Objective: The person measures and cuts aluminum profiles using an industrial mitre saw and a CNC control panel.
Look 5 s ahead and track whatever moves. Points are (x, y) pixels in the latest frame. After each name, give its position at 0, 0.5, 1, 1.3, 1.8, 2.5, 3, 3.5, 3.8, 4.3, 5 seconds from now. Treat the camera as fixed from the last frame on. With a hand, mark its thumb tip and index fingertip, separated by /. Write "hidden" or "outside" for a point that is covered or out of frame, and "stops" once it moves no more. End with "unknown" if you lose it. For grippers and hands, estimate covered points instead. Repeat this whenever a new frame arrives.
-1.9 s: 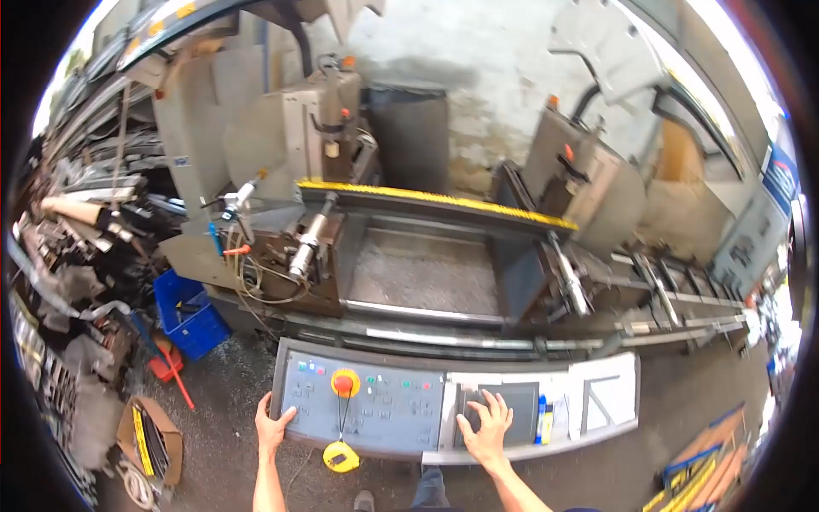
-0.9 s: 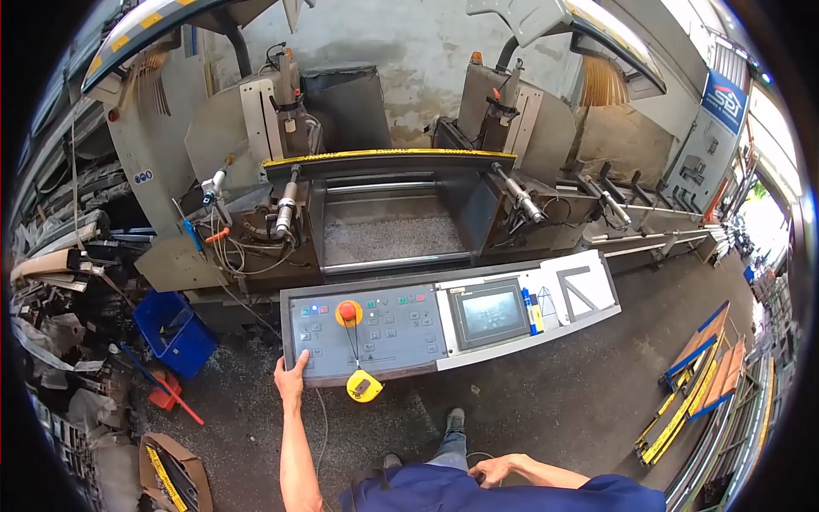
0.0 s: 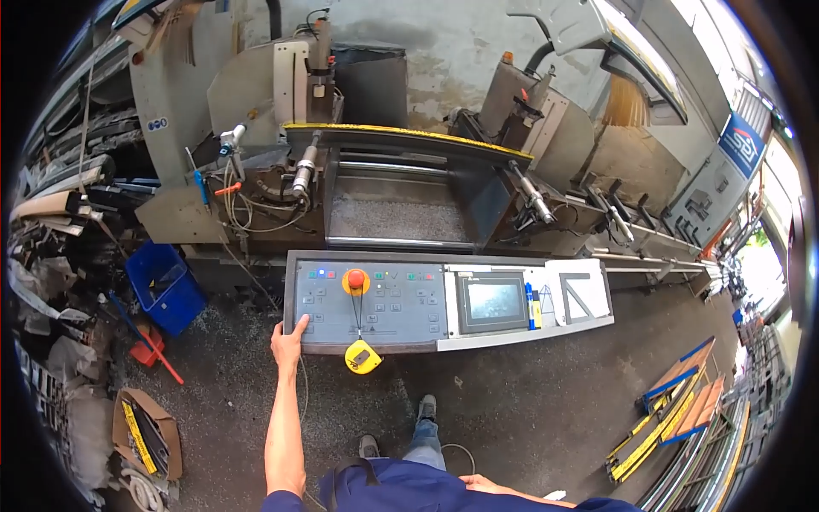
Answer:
right hand: (458, 489)/(448, 487) (425, 457)/(427, 452) outside outside outside outside outside outside outside (381, 347)/(374, 319) (427, 262)/(424, 259)

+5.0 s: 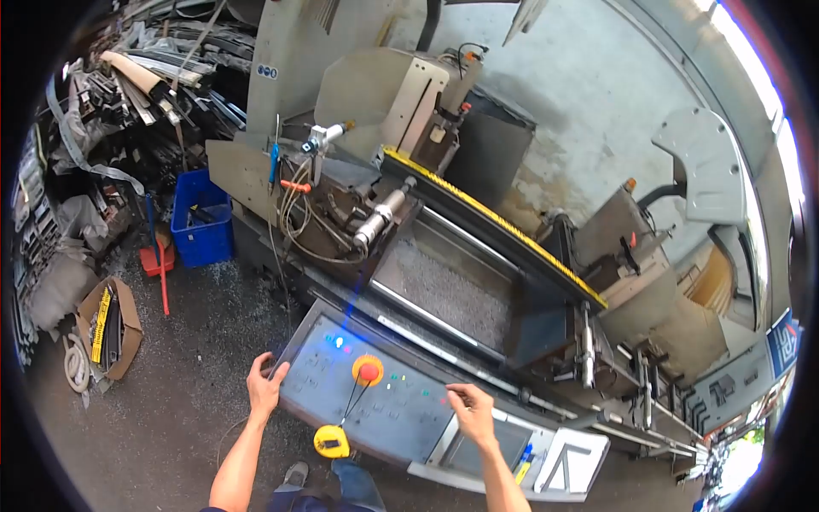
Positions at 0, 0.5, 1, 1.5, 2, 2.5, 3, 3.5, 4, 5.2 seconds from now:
black aluminum profile with yellow tape: (493, 227) (493, 227) (491, 228) (492, 228) (524, 228) (544, 282) (494, 384) (345, 473) outside outside
left hand: (287, 367)/(271, 356) (280, 363)/(267, 358) (283, 361)/(271, 358) (281, 363)/(270, 360) (278, 363)/(265, 359) (278, 363)/(259, 359) (365, 389)/(362, 347) (293, 435)/(328, 433) (243, 444)/(265, 425) outside/(316, 493)
right hand: (449, 393)/(449, 387) (515, 275)/(524, 242) (527, 260)/(534, 243) (516, 257)/(526, 237) (544, 250)/(553, 228) (600, 344)/(619, 331) (568, 493)/(598, 494) outside outside outside

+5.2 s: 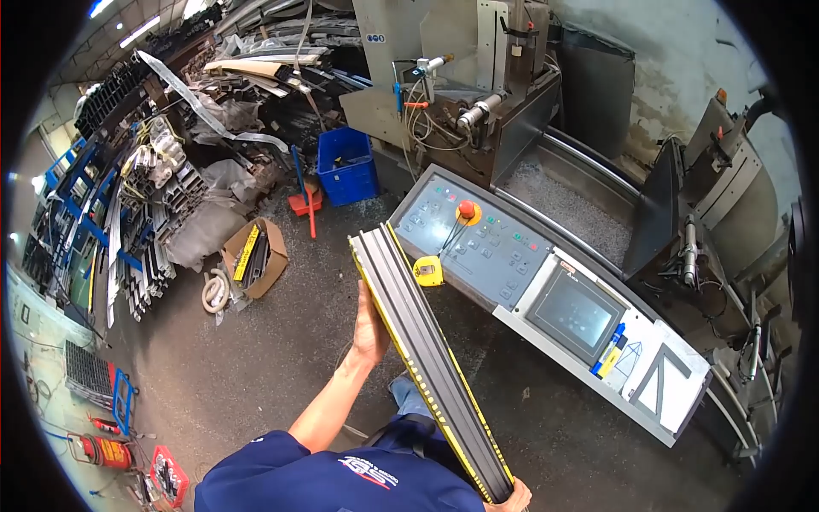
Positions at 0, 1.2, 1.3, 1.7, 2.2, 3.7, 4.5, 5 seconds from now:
black aluminum profile with yellow tape: (433, 369) (489, 474) (494, 477) (515, 474) (560, 408) (566, 123) (575, 118) (576, 121)
left hand: (359, 284)/(390, 271) (381, 311)/(411, 286) (393, 314)/(419, 286) (395, 285)/(414, 259) (380, 220)/(388, 212) (417, 201)/(401, 197) (418, 215)/(407, 202) (415, 213)/(404, 197)
right hand: (499, 484)/(516, 477) (499, 499)/(528, 485) (501, 498)/(528, 483) (527, 485)/(549, 470) (589, 399)/(602, 381) (597, 140)/(603, 120) (588, 131)/(600, 117) (590, 133)/(604, 120)

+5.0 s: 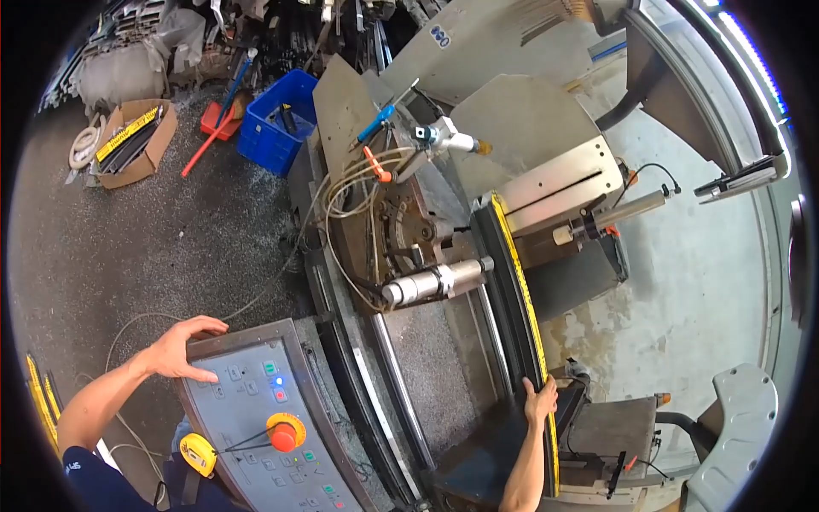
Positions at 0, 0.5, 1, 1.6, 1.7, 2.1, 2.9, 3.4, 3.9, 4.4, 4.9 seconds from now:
black aluminum profile with yellow tape: (525, 335) (528, 341) (525, 343) (535, 363) stops
left hand: (216, 383)/(224, 329) (216, 383)/(224, 330) (215, 383)/(223, 327) (215, 385)/(221, 324) (217, 383)/(224, 326) (215, 379)/(222, 334) (217, 375)/(223, 335) (218, 374)/(220, 332) (217, 375)/(218, 332) (210, 380)/(212, 329) (211, 381)/(205, 299)
right hand: (525, 379)/(551, 375) (525, 384)/(551, 379) (526, 384)/(551, 380) (433, 460)/(452, 441) (390, 500)/(410, 487) outside outside stops

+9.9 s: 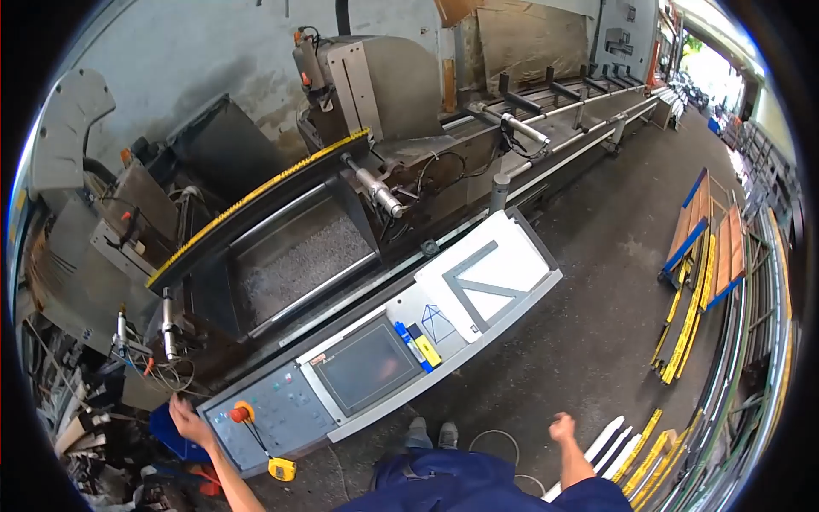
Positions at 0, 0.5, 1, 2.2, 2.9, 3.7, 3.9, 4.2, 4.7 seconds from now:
left hand: (177, 403)/(174, 394) (237, 268)/(243, 268) (237, 230)/(243, 233) (237, 452)/(235, 448) (237, 451)/(238, 449) (236, 452)/(237, 449) (295, 442)/(284, 431) (327, 438)/(315, 428) (326, 439)/(314, 430)
right hand: (556, 425)/(555, 416) (495, 464)/(501, 461) (453, 459)/(466, 453) (454, 486)/(458, 476) (314, 453)/(307, 422) (327, 442)/(313, 422) (320, 427)/(316, 412) (316, 424)/(318, 417) (320, 427)/(323, 421)

